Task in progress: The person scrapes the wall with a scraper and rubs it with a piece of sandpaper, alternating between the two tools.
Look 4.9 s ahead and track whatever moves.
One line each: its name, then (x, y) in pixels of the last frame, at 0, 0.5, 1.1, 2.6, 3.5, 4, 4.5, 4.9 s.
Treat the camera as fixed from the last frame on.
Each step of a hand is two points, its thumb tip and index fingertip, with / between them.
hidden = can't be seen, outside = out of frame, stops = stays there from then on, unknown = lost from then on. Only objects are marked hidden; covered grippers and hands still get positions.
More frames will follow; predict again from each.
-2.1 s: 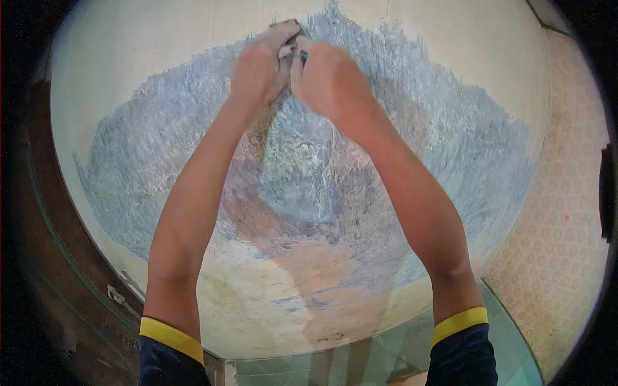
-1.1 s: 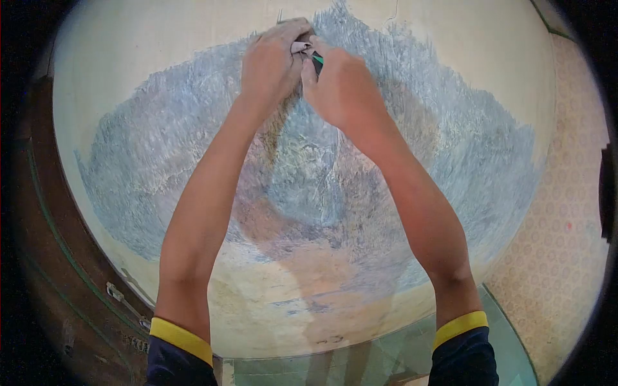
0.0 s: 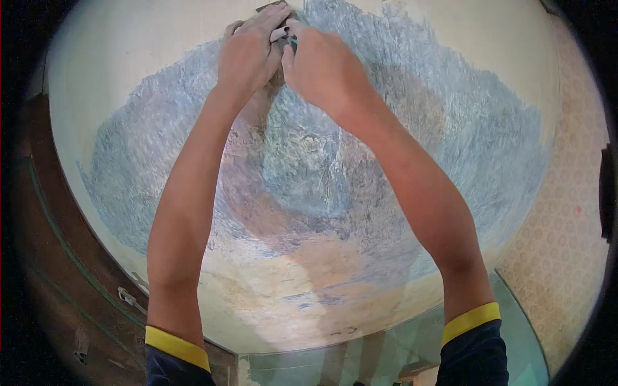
metal scraper with green and black handle: (289, 33) (296, 32) (306, 38) (320, 34) (354, 308) (383, 361) (404, 338) (413, 351)
folded piece of sandpaper: (278, 35) (284, 37) (295, 42) (310, 34) (339, 301) (359, 358) (391, 353) (396, 363)
left hand: (281, 37)/(293, 9) (288, 36)/(297, 8) (300, 41)/(308, 13) (310, 36)/(321, 11) (345, 299)/(345, 301) (365, 353)/(368, 359) (391, 346)/(395, 351) (403, 361)/(402, 360)
right hand: (296, 51)/(298, 40) (303, 44)/(305, 38) (302, 47)/(311, 32) (321, 51)/(323, 43) (355, 314)/(354, 308) (383, 375)/(384, 371) (399, 352)/(402, 360) (406, 367)/(407, 372)

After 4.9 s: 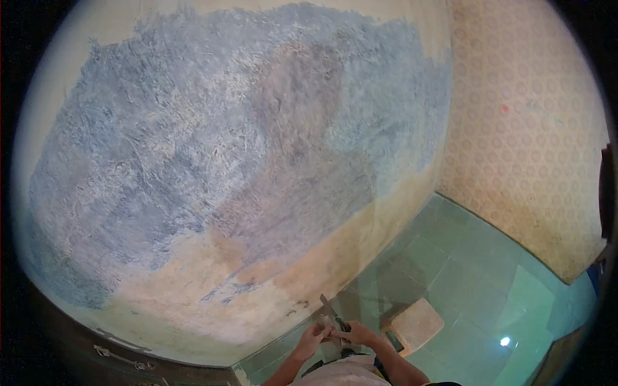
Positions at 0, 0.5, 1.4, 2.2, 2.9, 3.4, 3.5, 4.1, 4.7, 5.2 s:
metal scraper with green and black handle: (335, 315) (359, 365) (392, 350) (457, 246) (420, 245) (424, 226) (430, 213) (443, 197) (426, 204) (402, 229)
folded piece of sandpaper: (323, 331) (328, 370) (353, 357) (393, 305) (381, 277) (396, 261) (403, 255) (428, 248) (409, 257) (380, 277)
left hand: (329, 328)/(331, 326) (330, 364)/(329, 363) (354, 349)/(352, 350) (396, 290)/(396, 298) (385, 266)/(382, 275) (396, 251)/(396, 263) (402, 244)/(401, 253) (425, 236)/(422, 245) (406, 245)/(404, 254) (379, 268)/(381, 277)
right hand: (331, 334)/(342, 338) (349, 370)/(355, 374) (383, 360)/(386, 371) (454, 256)/(456, 268) (418, 255)/(422, 263) (424, 231)/(430, 239) (432, 220)/(439, 227) (443, 200)/(449, 206) (428, 211)/(435, 218) (405, 237)/(414, 244)

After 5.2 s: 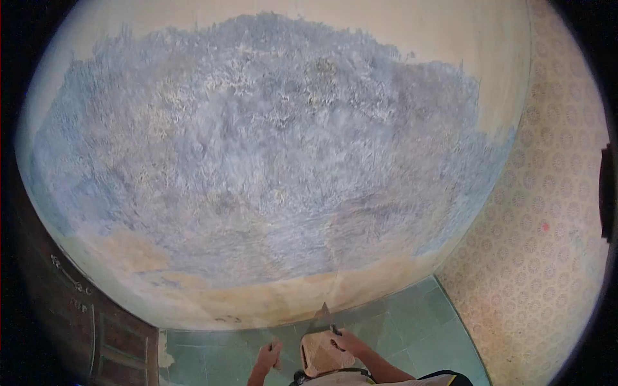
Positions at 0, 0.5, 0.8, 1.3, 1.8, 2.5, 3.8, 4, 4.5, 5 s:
metal scraper with green and black handle: (331, 324) (341, 333) (372, 330) (364, 340) (337, 345) (309, 338) (335, 344) (340, 347) (341, 337) (334, 338)
folded piece of sandpaper: (276, 353) (302, 352) (327, 362) (318, 373) outside (305, 363) (317, 367) (320, 367) (315, 366) (315, 362)
left hand: (279, 346)/(280, 353) (305, 343)/(305, 350) (328, 356)/(325, 357) (318, 370)/(317, 371) outside/(315, 382) (306, 367)/(303, 363) (311, 372)/(306, 373) stops
right hand: (327, 335)/(333, 346) (341, 342)/(351, 347) (369, 334)/(380, 340) (360, 346)/(371, 351) (341, 352)/(349, 358) (311, 352)/(315, 357) (330, 369)/(342, 366) (332, 372)/(345, 367) (332, 362)/(343, 358) (329, 361)/(342, 359)

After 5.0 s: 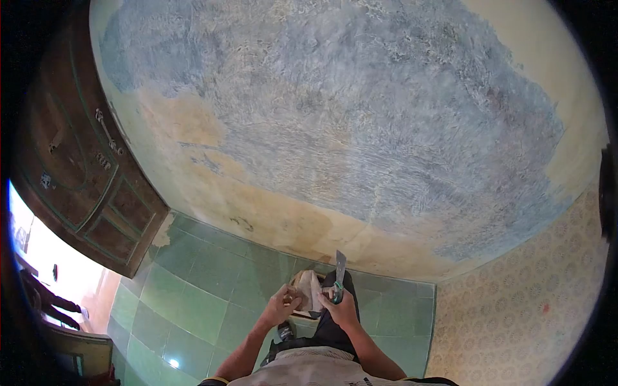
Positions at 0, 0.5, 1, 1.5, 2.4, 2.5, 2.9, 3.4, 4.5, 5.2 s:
metal scraper with green and black handle: (339, 277) (342, 275) (326, 276) (326, 275) (354, 235) (380, 214) (526, 78) (519, 82) (460, 19) (455, 13)
folded piece of sandpaper: (308, 291) (309, 293) (299, 306) (299, 304) (300, 257) (306, 218) (367, 16) (387, 19) (423, 2) (440, 5)
left hand: (299, 300)/(296, 295) (299, 287)/(300, 293) (294, 304)/(297, 292) (296, 300)/(301, 293) (300, 257)/(299, 246) (306, 213)/(301, 203) (367, 17)/(359, 8) (388, 17)/(378, 11) (431, 10)/outside (434, 9)/outside
right hand: (321, 296)/(333, 301) (324, 292)/(336, 298) (311, 296)/(317, 301) (312, 294)/(316, 301) (353, 243)/(347, 254) (380, 211)/(374, 224) (526, 83)/(511, 75) (515, 79)/(498, 77) (464, 22)/(455, 28) (455, 16)/(449, 28)

